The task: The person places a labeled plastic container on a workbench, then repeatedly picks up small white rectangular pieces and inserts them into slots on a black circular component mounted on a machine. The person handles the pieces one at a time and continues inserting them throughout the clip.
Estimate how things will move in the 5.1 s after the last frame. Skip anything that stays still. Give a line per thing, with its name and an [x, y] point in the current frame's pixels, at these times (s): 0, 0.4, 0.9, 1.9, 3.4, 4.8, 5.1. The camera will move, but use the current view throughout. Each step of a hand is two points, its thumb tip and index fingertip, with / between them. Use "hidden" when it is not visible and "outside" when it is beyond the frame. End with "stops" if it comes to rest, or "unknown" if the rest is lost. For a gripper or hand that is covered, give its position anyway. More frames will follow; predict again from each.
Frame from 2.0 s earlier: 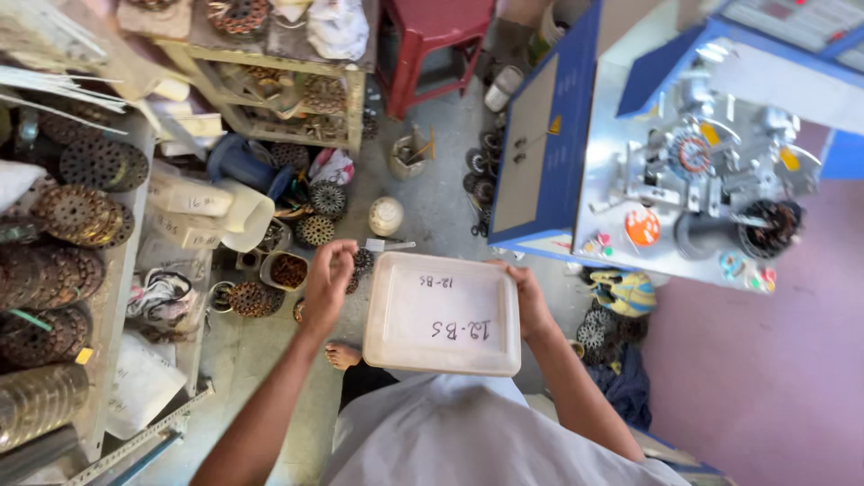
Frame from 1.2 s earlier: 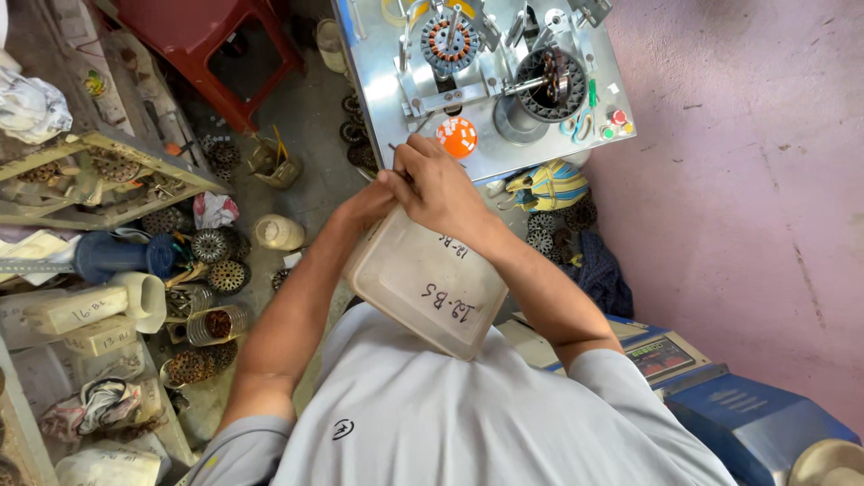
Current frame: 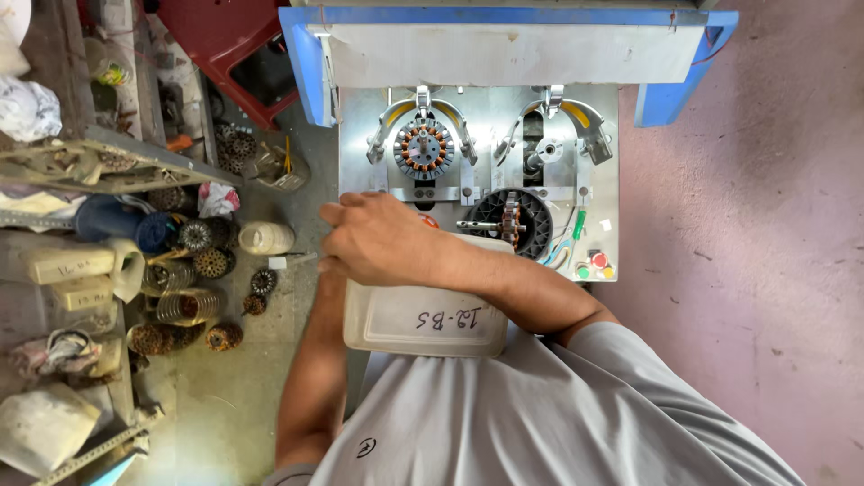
translucent plastic container labeled 12-BS: [427, 296] [366, 339] [380, 336] [430, 161] [397, 117] [392, 126] [392, 126]
translucent plastic lid labeled 12-BS: [427, 298] [425, 414] [519, 288] hidden hidden hidden hidden
left hand: [364, 206]/[379, 203] [274, 317]/[306, 304] [248, 285]/[292, 287] [356, 97]/[360, 103] [341, 124]/[316, 80] [352, 130]/[321, 89] [367, 131]/[360, 118]
right hand: [323, 276]/[345, 258] [368, 368]/[413, 317] [535, 208]/[530, 215] [511, 136]/[486, 136] [448, 104]/[456, 81] [397, 115]/[368, 102] [389, 116]/[374, 106]

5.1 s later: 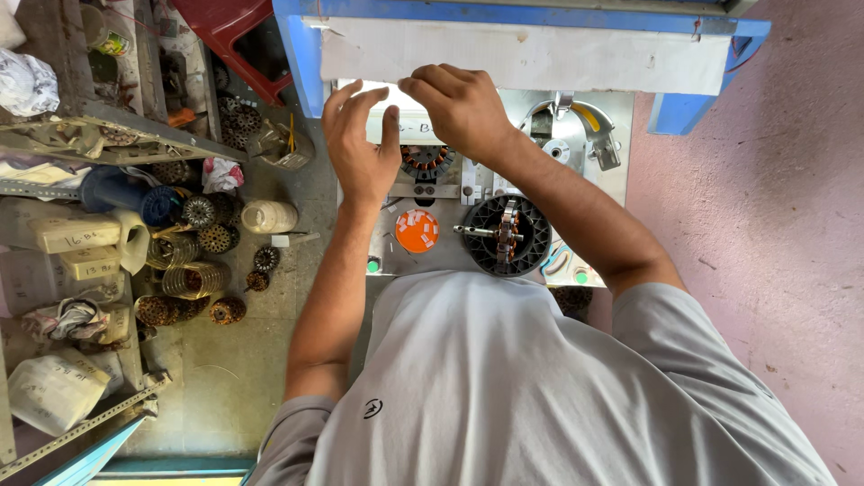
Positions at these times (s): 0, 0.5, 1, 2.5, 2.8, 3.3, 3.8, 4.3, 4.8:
copper-wound stator with shaft: [508, 234] [508, 234] [508, 234] [517, 191] [514, 193] [512, 191] [511, 186] [514, 185] [522, 197]
small white insulation piece: hidden [482, 173] [537, 201] [524, 195] [521, 198] [512, 192] [509, 191] hidden hidden
left hand: [393, 106]/[388, 93] [480, 172]/[474, 169] [532, 203]/[531, 197] [509, 198]/[510, 191] [505, 198]/[508, 193] [501, 194]/[504, 189] [498, 193]/[500, 187] [508, 212]/[501, 197] [514, 226]/[512, 211]
right hand: [416, 91]/[403, 79] [491, 177]/[495, 168] [537, 210]/[544, 206] [524, 204]/[535, 185] [529, 201]/[531, 195] [518, 198]/[519, 192] [514, 198]/[516, 190] [521, 201]/[523, 197] [542, 205]/[528, 200]

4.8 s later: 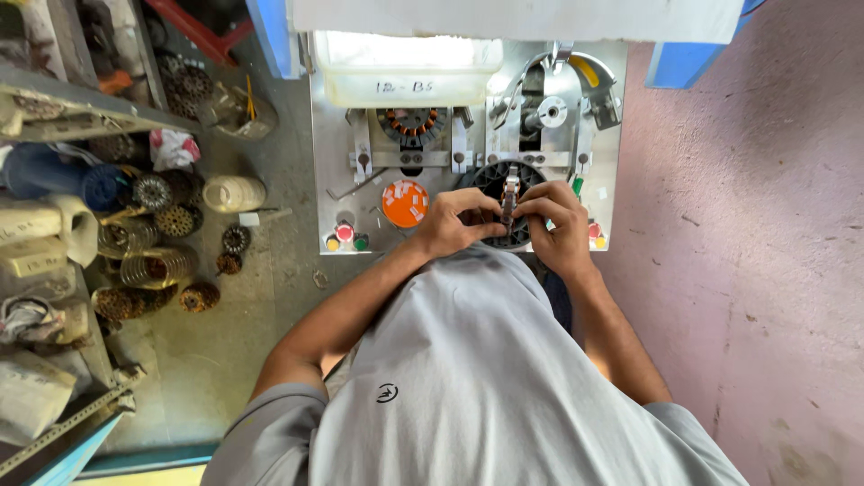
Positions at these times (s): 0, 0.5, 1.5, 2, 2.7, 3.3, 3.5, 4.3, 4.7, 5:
copper-wound stator with shaft: [510, 201] [521, 218] stops
white cardboard shade flap: [516, 19] [543, 7] outside outside outside outside [523, 25] stops
bunch of small white insulation pieces: hidden hidden hidden hidden hidden [430, 31] [472, 99] [519, 195] [514, 206] [523, 220]
left hand: [504, 231]/[500, 215] [400, 61]/[399, 9] outside outside outside outside [450, 116]/[445, 99] [520, 192]/[508, 185] [520, 231]/[515, 227] [526, 240]/[527, 235]
right hand: [533, 210]/[518, 207] [459, 96]/[447, 79] [412, 74]/[399, 11] [433, 54]/[412, 43] [424, 48]/[400, 30] [431, 37]/[424, 28] [463, 100]/[458, 91] [518, 192]/[515, 177] [523, 182]/[509, 195] [521, 162]/[531, 203]

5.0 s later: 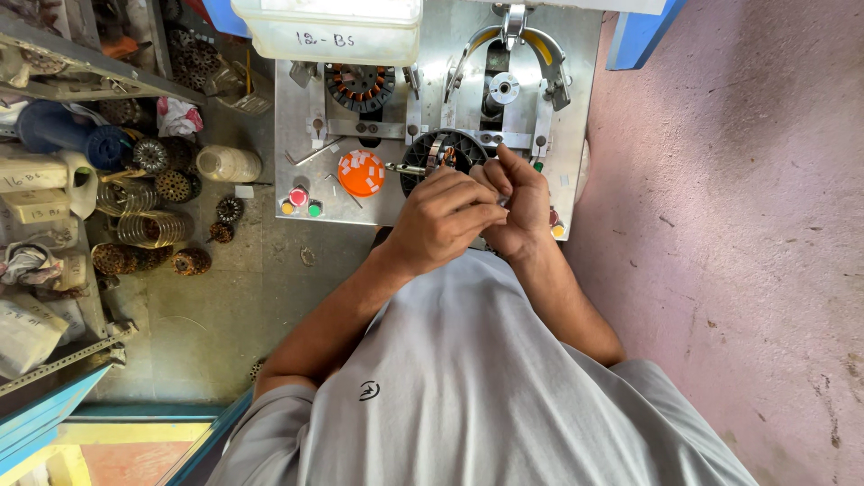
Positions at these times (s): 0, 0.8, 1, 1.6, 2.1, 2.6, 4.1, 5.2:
copper-wound stator with shaft: [439, 155] [439, 155] [439, 155] [439, 155] [439, 155] [439, 155] [484, 178] [491, 167]
left hand: [498, 218]/[497, 213] [499, 189]/[499, 179] [499, 183]/[496, 177] [492, 174]/[510, 166] [493, 178]/[499, 169] [501, 187]/[494, 182] [485, 227]/[499, 145] [486, 193]/[483, 165]
right hand: [504, 143]/[510, 185] [513, 184]/[521, 184] [527, 186]/[518, 199] [491, 195]/[517, 167] [502, 186]/[507, 182] [507, 188]/[513, 185] [496, 181]/[500, 171] [499, 178]/[502, 172]

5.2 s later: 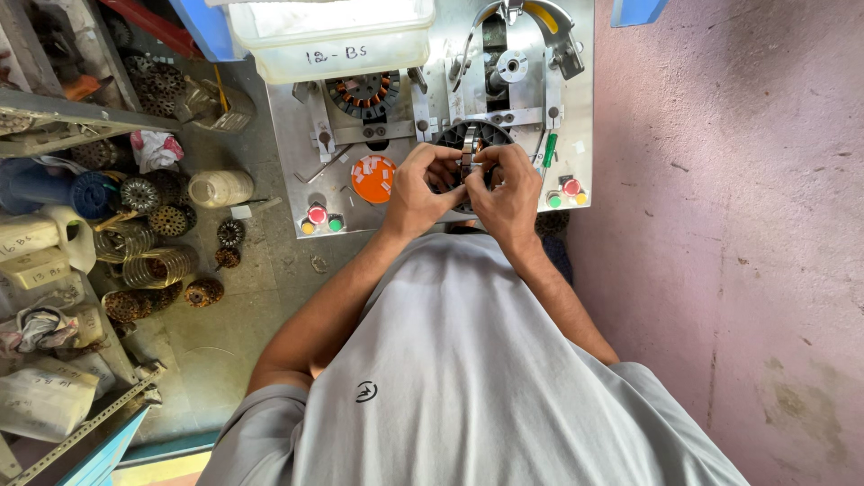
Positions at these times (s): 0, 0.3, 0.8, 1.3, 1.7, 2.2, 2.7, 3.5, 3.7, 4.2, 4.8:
copper-wound stator with shaft: [470, 157] [470, 157] [474, 161] [470, 164] [467, 169] [458, 167] [445, 158] [449, 154] [454, 156] [467, 161] [469, 167]
small white insulation piece: [475, 165] [477, 163] [477, 166] [469, 167] [467, 171] [462, 165] [456, 159] hidden hidden hidden hidden
left hand: [470, 184]/[461, 155] [470, 183]/[460, 160] [466, 176]/[462, 161] [462, 175]/[462, 165] [455, 170]/[460, 165] [450, 166]/[454, 165] [443, 162]/[445, 162] [446, 157]/[449, 151] [448, 164]/[445, 158] [461, 183]/[457, 168] [455, 165]/[456, 162]
right hand: [481, 166]/[482, 159] [480, 165]/[484, 157] [486, 172]/[493, 153] [477, 170]/[480, 164] [475, 173]/[478, 167] [470, 169]/[473, 161] [464, 165]/[465, 159] [470, 158]/[471, 154] [471, 165]/[472, 159] [483, 167]/[473, 161] [477, 167]/[479, 163]

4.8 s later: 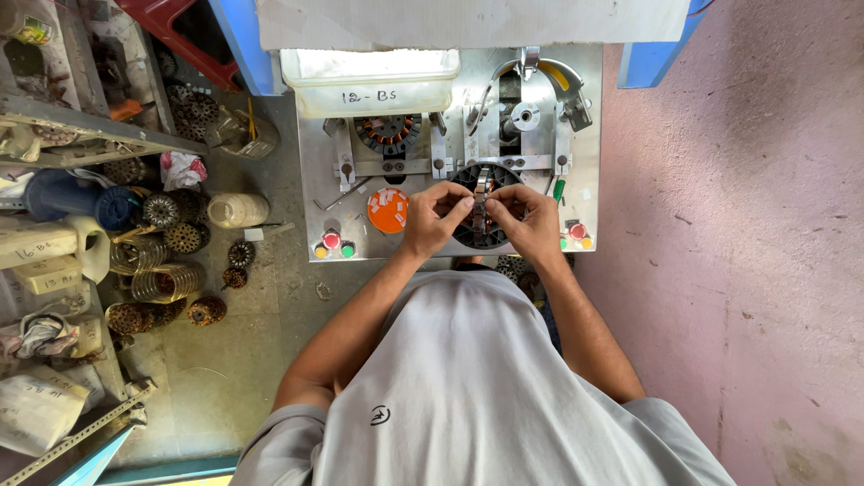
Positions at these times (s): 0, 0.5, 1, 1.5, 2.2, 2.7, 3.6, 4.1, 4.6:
copper-wound stator with shaft: [482, 203] [483, 204] [476, 186] [470, 187] [484, 177] stops
bunch of small white insulation pieces: hidden hidden [517, 219] [517, 223] [518, 229] [514, 238] hidden hidden hidden
left hand: [468, 200]/[470, 197] [473, 195]/[471, 194] [474, 211]/[467, 195] [477, 215]/[462, 198] [512, 238]/[511, 230] [513, 234]/[514, 223] [497, 213]/[497, 199] [493, 211]/[492, 204] [491, 212]/[489, 205]
right hand: [489, 204]/[490, 200] [492, 196]/[493, 198] [488, 204]/[487, 197] [492, 195]/[490, 194] [537, 187]/[499, 200] [523, 188]/[500, 214] [503, 212]/[508, 209] stops

